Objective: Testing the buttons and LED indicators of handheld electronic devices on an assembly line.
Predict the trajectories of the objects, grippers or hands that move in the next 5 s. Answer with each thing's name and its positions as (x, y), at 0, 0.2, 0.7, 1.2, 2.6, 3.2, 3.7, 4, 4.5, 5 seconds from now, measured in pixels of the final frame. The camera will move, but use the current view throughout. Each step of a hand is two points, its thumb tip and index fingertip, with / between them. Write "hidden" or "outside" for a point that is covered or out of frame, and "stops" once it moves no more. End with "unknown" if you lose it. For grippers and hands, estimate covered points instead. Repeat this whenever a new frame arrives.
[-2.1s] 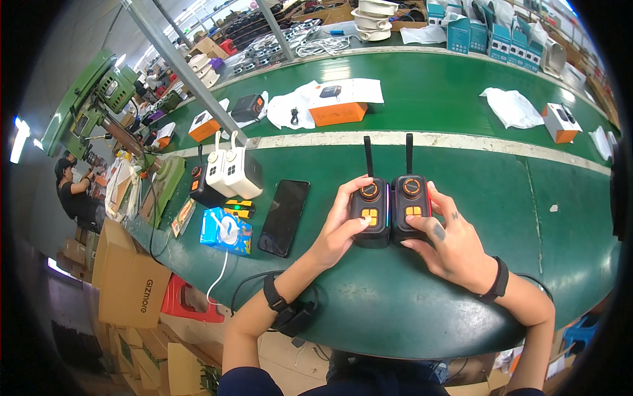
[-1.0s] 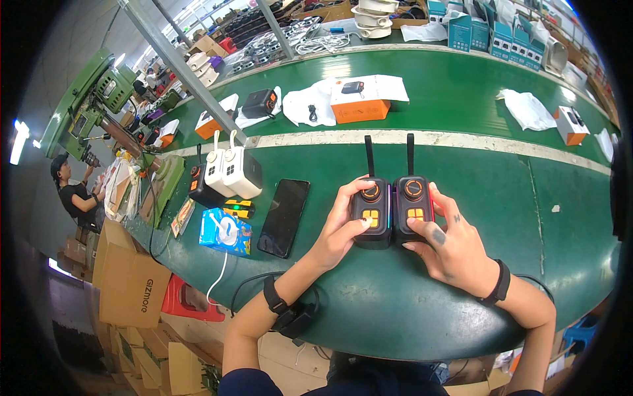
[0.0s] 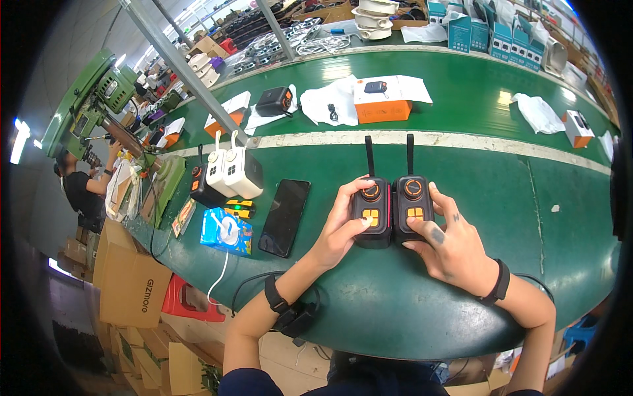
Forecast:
black speaker with orange buttons: (412, 209) (412, 209) (413, 210) (432, 186) (580, 135) (612, 151) stops
black speaker with orange buttons: (372, 212) (371, 211) (369, 214) (379, 217) (495, 159) (524, 160) (478, 119) (463, 99) (527, 117) (527, 117)
black speaker with orange buttons: (274, 101) (274, 101) (274, 101) (274, 101) (274, 101) (274, 101) (274, 101) (274, 101) (343, 70) (425, 220)
left hand: (366, 222)/(369, 179) (367, 223)/(368, 180) (368, 222)/(369, 179) (368, 220)/(365, 176) (424, 204)/(416, 156) (444, 193)/(439, 140) (396, 145)/(379, 124) (366, 105)/(366, 117) (341, 51)/(347, 59) (438, 128)/(446, 140)

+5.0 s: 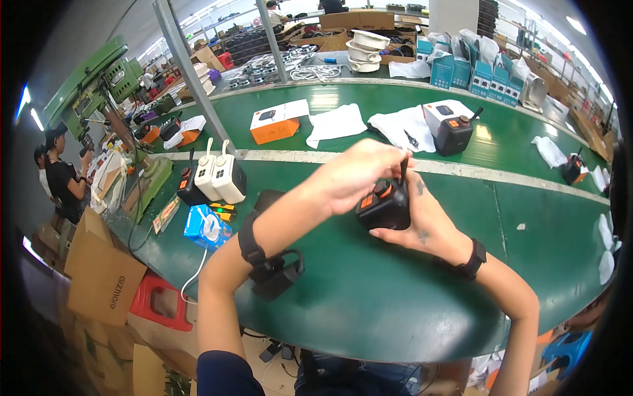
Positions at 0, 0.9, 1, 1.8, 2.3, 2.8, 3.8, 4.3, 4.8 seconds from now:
black speaker with orange buttons: (384, 205) (384, 232) (382, 231) (381, 234) (379, 240) (378, 241) (377, 243) (375, 241) (371, 247)
left hand: (404, 148)/(411, 160) (377, 214)/(375, 183) (377, 225)/(376, 191) (374, 246)/(369, 204) (372, 250)/(369, 210) unknown
right hand: (377, 238)/(401, 161) (394, 265)/(392, 233) (390, 264)/(384, 238) (385, 272)/(380, 248) (383, 277)/(378, 256) (382, 277)/(378, 257) (381, 277)/(377, 256) stops

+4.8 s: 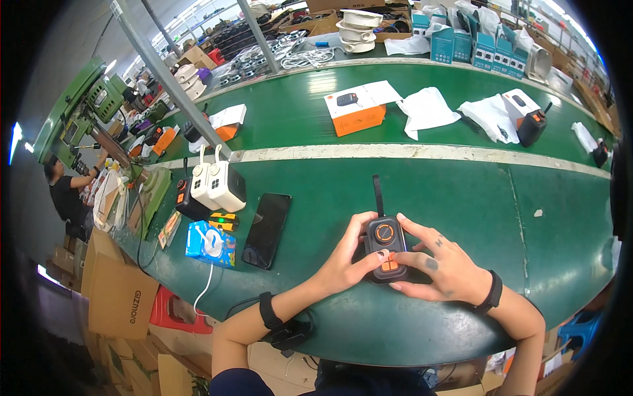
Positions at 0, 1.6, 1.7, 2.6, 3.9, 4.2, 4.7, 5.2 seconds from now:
right hand: (397, 286)/(392, 258) (394, 286)/(384, 269) stops

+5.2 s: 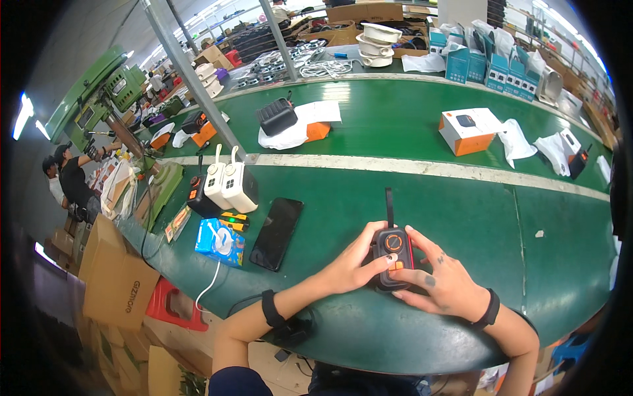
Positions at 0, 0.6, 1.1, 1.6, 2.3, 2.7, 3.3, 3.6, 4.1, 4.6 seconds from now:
black speaker with orange buttons: (394, 258) (390, 259) (392, 260) (400, 259) (501, 168) (517, 142) (549, 170) (549, 170) (549, 170) (544, 160)
black speaker with orange buttons: (277, 117) (290, 117) (290, 113) (297, 118) (371, 274) (380, 263) (383, 258) (396, 262) (404, 258) (399, 254)
left hand: (391, 261)/(388, 224) (298, 136)/(279, 105) (300, 131)/(273, 100) (290, 103)/(296, 103) (390, 290)/(385, 234) (394, 297)/(383, 253) (385, 289)/(388, 261) (387, 292)/(392, 266) (388, 293)/(391, 266) (380, 296)/(381, 270)
right hand: (399, 296)/(392, 277) (396, 297)/(384, 280) (396, 301)/(388, 279) (396, 293)/(389, 268) (498, 165)/(505, 149) (512, 140)/(520, 126) (434, 239)/(435, 190) (397, 297)/(396, 257) (513, 163)/(534, 150) (538, 178)/(554, 161)

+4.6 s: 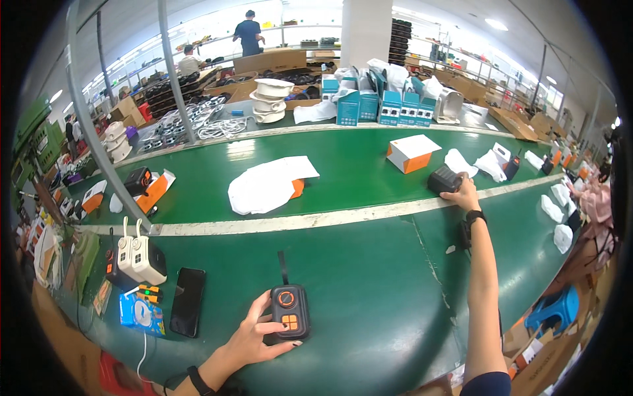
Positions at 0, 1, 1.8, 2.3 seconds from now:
black speaker with orange buttons: (444, 181) (428, 172) stops
black speaker with orange buttons: (290, 312) (296, 310) (316, 291) (319, 288)
left hand: (296, 346)/(287, 324) (303, 343)/(293, 322) (307, 336)/(299, 270) (175, 182)/(182, 189)
right hand: (444, 197)/(458, 176) (401, 175)/(402, 150) (320, 324)/(317, 291) (319, 323)/(320, 287)

